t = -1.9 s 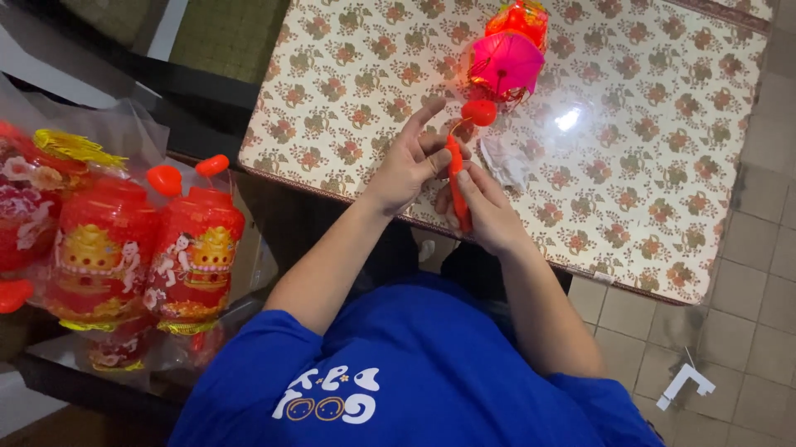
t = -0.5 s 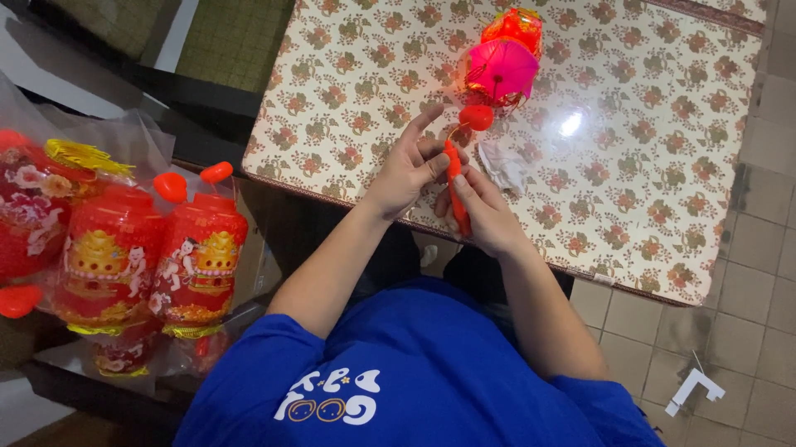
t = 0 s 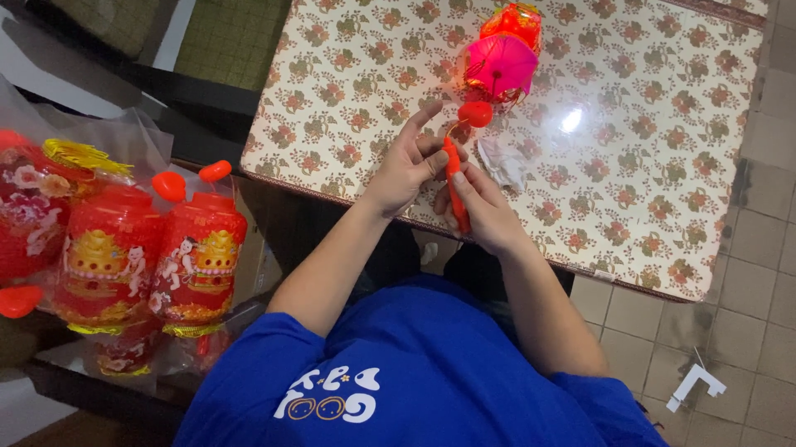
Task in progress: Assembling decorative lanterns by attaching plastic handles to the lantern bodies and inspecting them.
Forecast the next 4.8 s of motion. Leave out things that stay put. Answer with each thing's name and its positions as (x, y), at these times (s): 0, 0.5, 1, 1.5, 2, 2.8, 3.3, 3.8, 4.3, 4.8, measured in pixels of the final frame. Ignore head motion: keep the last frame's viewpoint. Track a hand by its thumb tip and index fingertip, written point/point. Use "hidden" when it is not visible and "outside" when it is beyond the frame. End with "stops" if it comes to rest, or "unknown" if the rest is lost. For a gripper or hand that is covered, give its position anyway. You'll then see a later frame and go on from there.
orange plastic handle tube: (456, 191) (457, 192) (456, 193) (458, 194) (460, 225) (456, 262) (459, 280) (451, 279) (446, 278) (449, 284)
orange handle cap: (449, 145) (450, 146) (450, 146) (450, 147) (457, 178) (452, 220) (453, 238) (444, 242) stops
left hand: (450, 154)/(438, 100) (450, 154)/(438, 101) (449, 154)/(439, 103) (449, 155)/(442, 117) (457, 187)/(455, 168) (457, 235)/(453, 210) (458, 250)/(455, 224) (445, 251)/(447, 231) stops
right hand: (458, 171)/(440, 178) (459, 168)/(444, 179) (458, 171)/(443, 181) (456, 169)/(440, 179) (456, 202)/(438, 212) (455, 249)/(438, 253) (459, 265)/(438, 261) (447, 277)/(432, 268) (444, 276)/(430, 285) (448, 273)/(431, 274)

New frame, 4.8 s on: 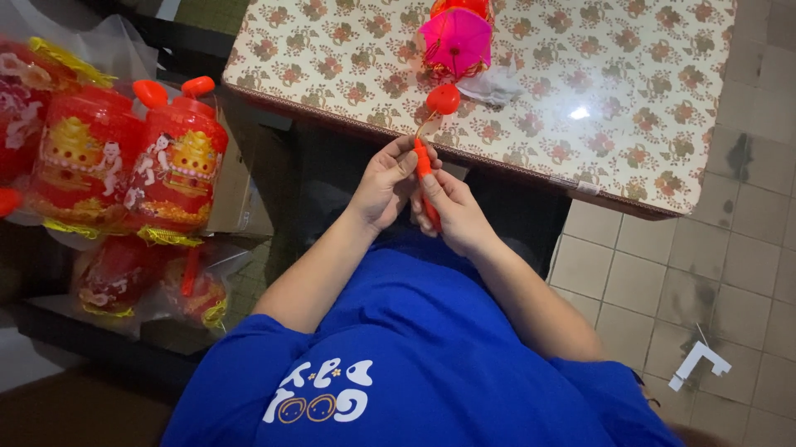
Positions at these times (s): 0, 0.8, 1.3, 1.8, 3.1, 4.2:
red lantern with pink canopy: (456, 34) (456, 34) (456, 34) (456, 34) (468, 21) outside
orange plastic handle tube: (428, 190) (428, 191) (427, 191) (427, 190) (430, 120) (423, 78)
orange handle cap: (420, 148) (420, 149) (420, 149) (419, 147) (420, 78) (406, 40)
left hand: (417, 155)/(422, 140) (415, 152)/(421, 139) (415, 154)/(422, 139) (415, 154)/(422, 139) (418, 81)/(424, 71) (399, 25)/(425, 15)
right hand: (426, 177)/(409, 183) (425, 178)/(407, 182) (425, 177)/(407, 182) (425, 176)/(408, 182) (431, 102)/(417, 115) (425, 59)/(410, 74)

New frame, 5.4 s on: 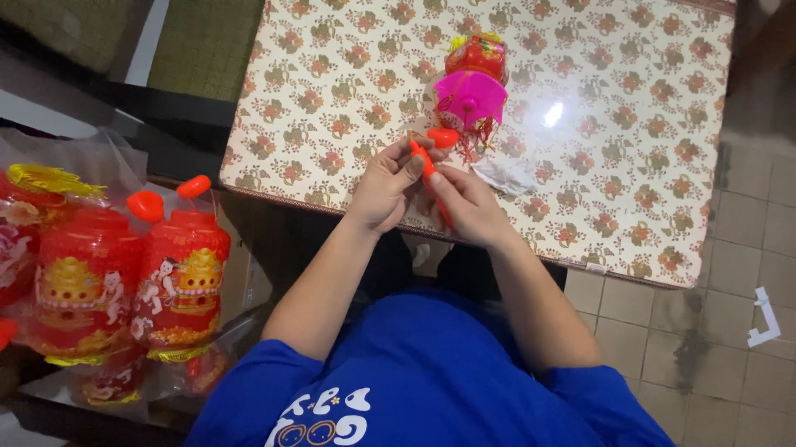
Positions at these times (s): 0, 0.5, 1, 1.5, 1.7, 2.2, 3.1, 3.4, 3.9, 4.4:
orange plastic handle tube: (435, 192) (437, 184) (441, 185) (442, 187) (442, 178) (437, 165) (451, 169) (433, 159) (425, 149) (402, 128)
orange handle cap: (418, 150) (421, 145) (424, 145) (428, 142) (431, 140) (423, 133) (391, 148) (379, 154) stops
small blue battery: hidden hidden hidden hidden hidden hidden (443, 136) (467, 129) (470, 155) (457, 152)
left hand: (425, 156)/(430, 142) (421, 145)/(434, 130) (428, 150)/(433, 136) (439, 145)/(436, 134) (443, 144)/(434, 136) (433, 135)/(427, 131) (411, 115)/(404, 117) (404, 145)/(397, 116) (424, 160)/(428, 138) (406, 142)/(411, 119)
right hand: (430, 172)/(415, 186) (440, 166)/(424, 178) (438, 167)/(422, 172) (440, 163)/(424, 173) (424, 173)/(436, 168) (422, 165)/(441, 159) (437, 154)/(440, 141) (454, 141)/(458, 131) (453, 156)/(445, 149) (458, 151)/(451, 141)

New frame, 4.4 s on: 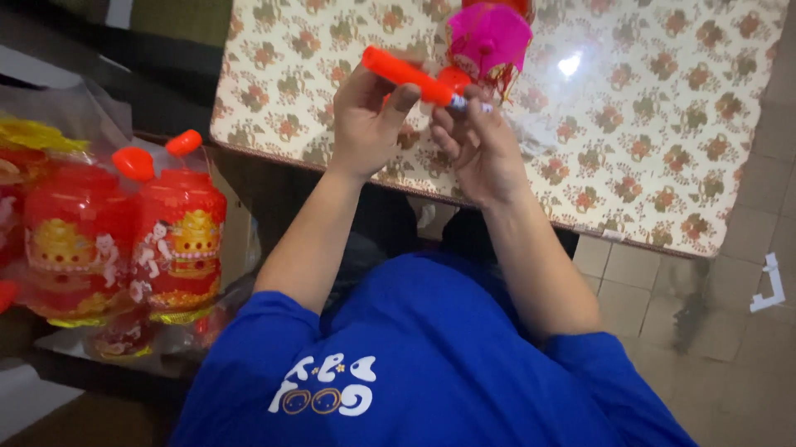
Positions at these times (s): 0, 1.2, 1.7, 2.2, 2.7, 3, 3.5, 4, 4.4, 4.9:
orange plastic handle tube: (408, 76) (355, 63) (362, 64) (359, 61) (360, 62) (359, 61) (353, 71) (338, 78) (352, 115) (377, 128)
orange handle cap: (381, 107) (381, 107) (381, 107) (381, 107) (381, 107) (381, 107) (381, 107) (390, 125) (411, 124) (441, 126)
small blue battery: (470, 106) (410, 34) (403, 45) (396, 55) (398, 53) (403, 58) stops
left hand: (412, 92)/(419, 65) (360, 72)/(345, 52) (379, 57)/(373, 42) (381, 57)/(372, 44) (381, 61)/(373, 40) (380, 67)/(373, 40) (357, 87)/(332, 62) (351, 103)/(343, 87) (383, 117)/(376, 99) (396, 135)/(382, 117)
right hand: (471, 104)/(463, 93) (397, 41)/(402, 12) (376, 46)/(383, 30) (390, 65)/(393, 54) (400, 69)/(396, 43) (400, 68)/(397, 44) (397, 72)/(398, 39) (392, 141)/(397, 106) (425, 129)/(427, 120) (445, 129)/(444, 112)

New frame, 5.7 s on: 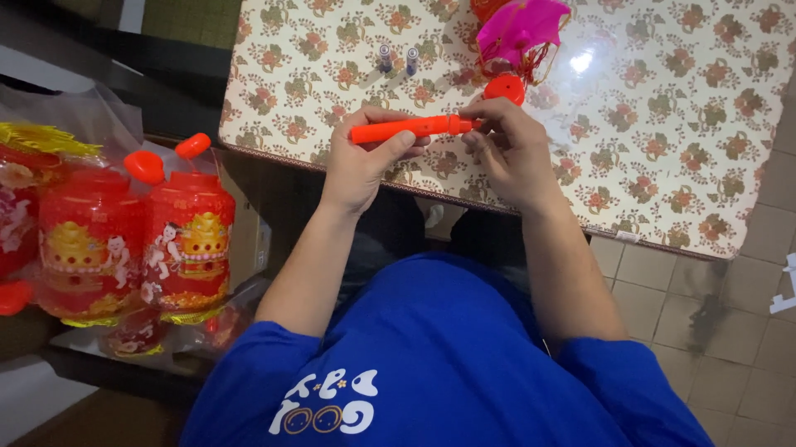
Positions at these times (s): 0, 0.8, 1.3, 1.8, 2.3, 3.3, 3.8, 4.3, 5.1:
orange plastic handle tube: (400, 129) (407, 140) stops
left hand: (413, 135)/(403, 118) (419, 151)/(415, 130) (400, 113)/(414, 137) (403, 119)/(414, 140) (406, 126)/(415, 140) (407, 128)/(414, 136) (410, 136)/(412, 142) (415, 138)/(418, 133) (410, 140)/(418, 137)
right hand: (466, 129)/(464, 109) (463, 131)/(460, 121) (463, 135)/(466, 122) (458, 137)/(463, 121) (459, 141)/(462, 127) (454, 139)/(460, 124) (451, 143)/(458, 126) (455, 142)/(459, 127) (454, 138)/(451, 122)

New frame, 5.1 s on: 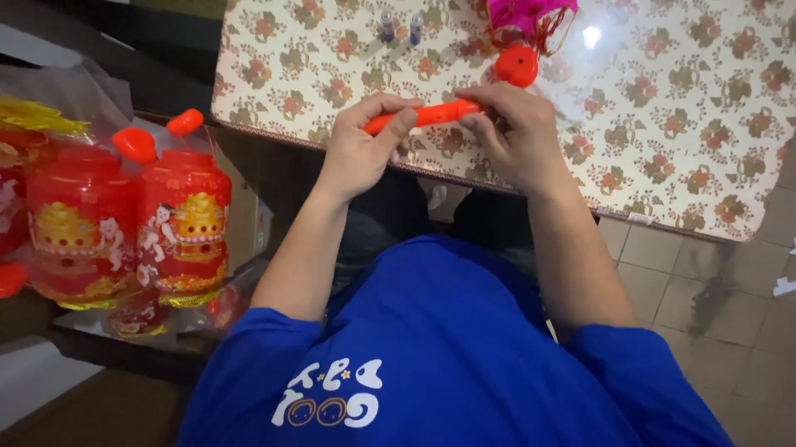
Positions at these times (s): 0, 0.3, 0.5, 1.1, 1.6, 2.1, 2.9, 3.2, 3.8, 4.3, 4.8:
orange plastic handle tube: (413, 118) (412, 120) (412, 122) (416, 122) (417, 131) (482, 163) (504, 164) stops
orange handle cap: (468, 109) (466, 114) (465, 116) (466, 112) (464, 119) (496, 109) (491, 121) (489, 119) (485, 119) stops
left hand: (412, 114)/(421, 111) (408, 111)/(416, 124) (409, 117)/(416, 117) (414, 120)/(421, 116) (418, 131)/(421, 125) (471, 183)/(473, 160) (483, 131)/(497, 115) (483, 130)/(486, 116) (480, 124)/(500, 111) stops
right hand: (459, 112)/(457, 94) (459, 120)/(457, 106) (454, 126)/(454, 105) (456, 121)/(455, 102) (461, 129)/(458, 107) (482, 166)/(480, 154) (497, 171)/(504, 161) (494, 169)/(515, 160) (504, 168)/(509, 149) (491, 166)/(514, 163) (483, 172)/(513, 162)

